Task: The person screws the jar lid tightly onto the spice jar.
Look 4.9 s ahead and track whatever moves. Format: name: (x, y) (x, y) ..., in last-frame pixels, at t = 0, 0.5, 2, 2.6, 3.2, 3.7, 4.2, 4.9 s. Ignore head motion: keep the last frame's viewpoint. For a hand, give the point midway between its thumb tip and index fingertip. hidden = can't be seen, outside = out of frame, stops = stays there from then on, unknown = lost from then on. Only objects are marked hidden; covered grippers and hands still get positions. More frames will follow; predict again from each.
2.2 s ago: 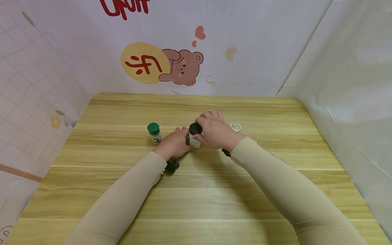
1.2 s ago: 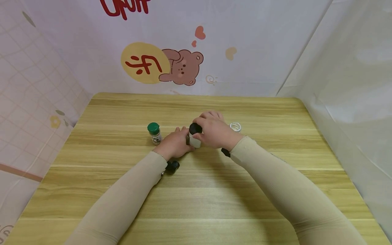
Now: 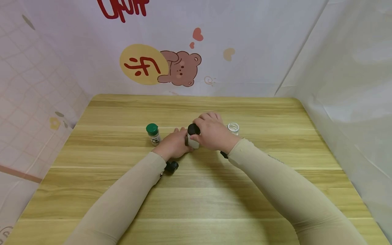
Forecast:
right hand: (192, 131) (203, 116) (257, 168) stops

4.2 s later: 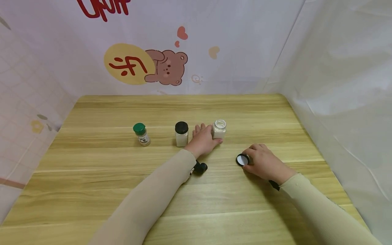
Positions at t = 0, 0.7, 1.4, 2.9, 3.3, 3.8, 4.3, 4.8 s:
black jar lid: (243, 160) (242, 160) (239, 139) (233, 126) stops
right hand: (244, 163) (244, 163) (241, 143) (236, 130) stops

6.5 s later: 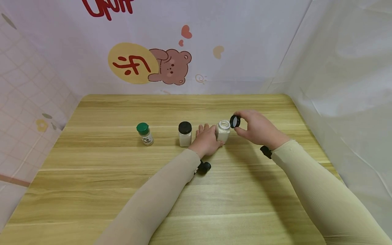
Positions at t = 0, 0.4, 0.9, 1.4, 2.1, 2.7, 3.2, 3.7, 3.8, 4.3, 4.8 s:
black jar lid: (235, 121) (235, 122) (235, 121) (233, 122) (229, 123) (226, 124) stops
right hand: (235, 124) (235, 124) (235, 124) (234, 125) (230, 125) (226, 126) stops

